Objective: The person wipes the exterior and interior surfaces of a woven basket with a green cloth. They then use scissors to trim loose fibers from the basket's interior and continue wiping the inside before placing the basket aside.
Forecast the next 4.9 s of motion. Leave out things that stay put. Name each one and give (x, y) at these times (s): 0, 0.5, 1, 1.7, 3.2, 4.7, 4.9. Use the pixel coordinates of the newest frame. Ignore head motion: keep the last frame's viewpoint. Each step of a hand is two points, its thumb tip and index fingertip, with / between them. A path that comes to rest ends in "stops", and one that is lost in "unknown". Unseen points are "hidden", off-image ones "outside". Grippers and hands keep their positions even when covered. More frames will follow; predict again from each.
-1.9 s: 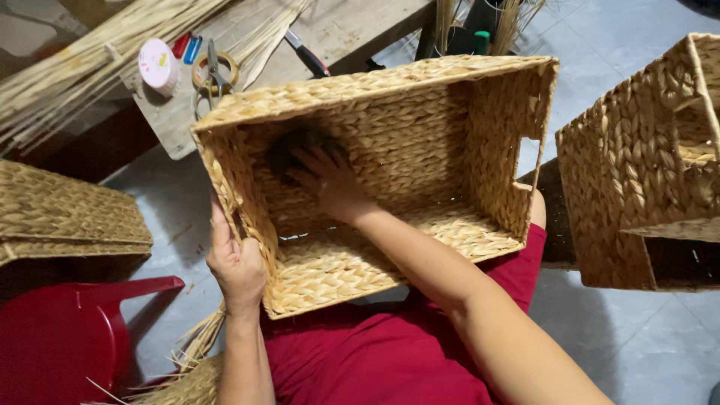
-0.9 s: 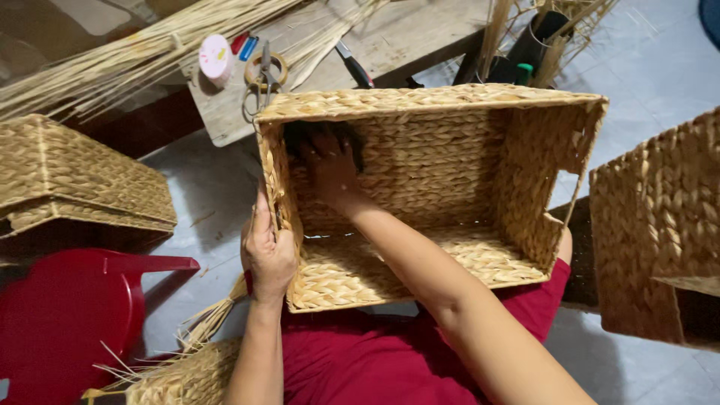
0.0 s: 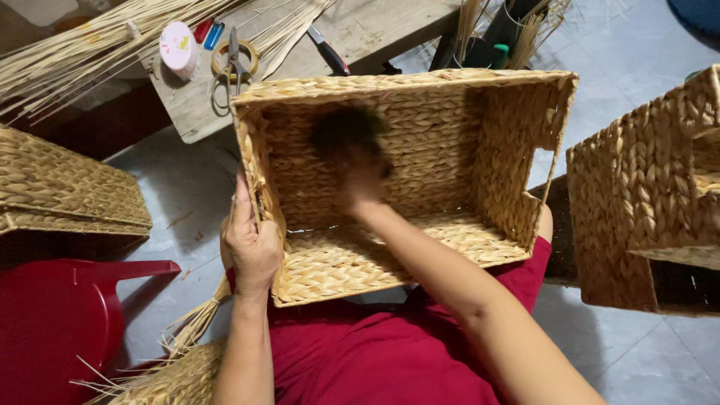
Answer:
green cloth: (349, 135) (381, 142) (405, 169) (452, 181) (355, 120) (536, 194) (565, 188)
left hand: (262, 218)/(242, 167) (261, 218)/(241, 167) (261, 222)/(241, 169) (263, 225)/(244, 172) (262, 219)/(240, 169) (251, 238)/(254, 236) (251, 239)/(252, 234)
right hand: (344, 175)/(333, 150) (400, 177)/(393, 156) (396, 195)/(401, 168) (458, 197)/(453, 184) (340, 154)/(342, 135) (552, 181)/(549, 160) (582, 177)/(575, 150)

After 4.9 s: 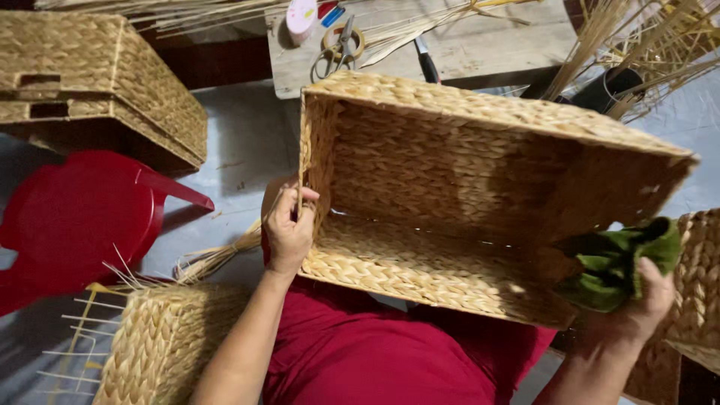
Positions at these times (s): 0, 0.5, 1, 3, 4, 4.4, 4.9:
rectangular woven basket: (472, 202) (449, 188) (591, 200) outside hidden hidden hidden
green cloth: (616, 266) (657, 293) outside outside (640, 343) (575, 216) (452, 229)
nested stack of woven baskets: (96, 88) (96, 88) (96, 88) (96, 88) (96, 88) (96, 88) (59, 79)
left hand: (304, 204)/(308, 200) (291, 189)/(291, 181) (309, 181)/(309, 156) (339, 202)/(350, 194) (327, 192)/(336, 182) (212, 166)/(208, 158) (118, 115)/(114, 118)
right hand: (639, 260)/(640, 234) (708, 296)/(693, 256) outside outside unknown

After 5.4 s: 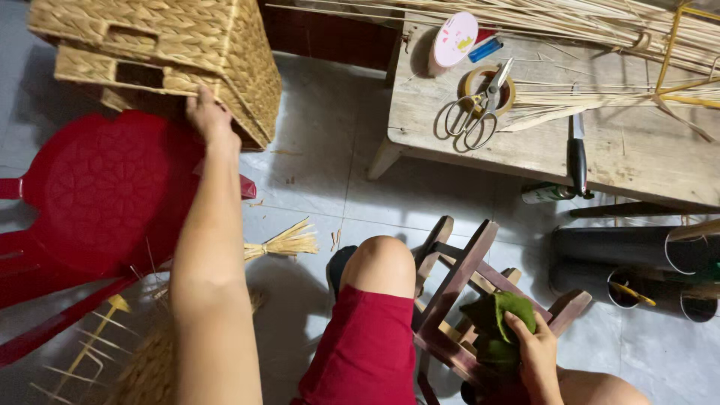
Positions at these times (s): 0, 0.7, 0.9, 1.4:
green cloth: (498, 327) (495, 315) (495, 316) (480, 303)
nested stack of woven baskets: (169, 58) (255, 121) (247, 121) (247, 122)
left hand: (195, 69)/(196, 64) (252, 172)/(265, 178) (230, 174)/(244, 179) (236, 191)/(221, 163)
right hand: (512, 315)/(513, 305) (502, 304)/(504, 295) (505, 303)/(509, 289) (483, 292)/(487, 284)

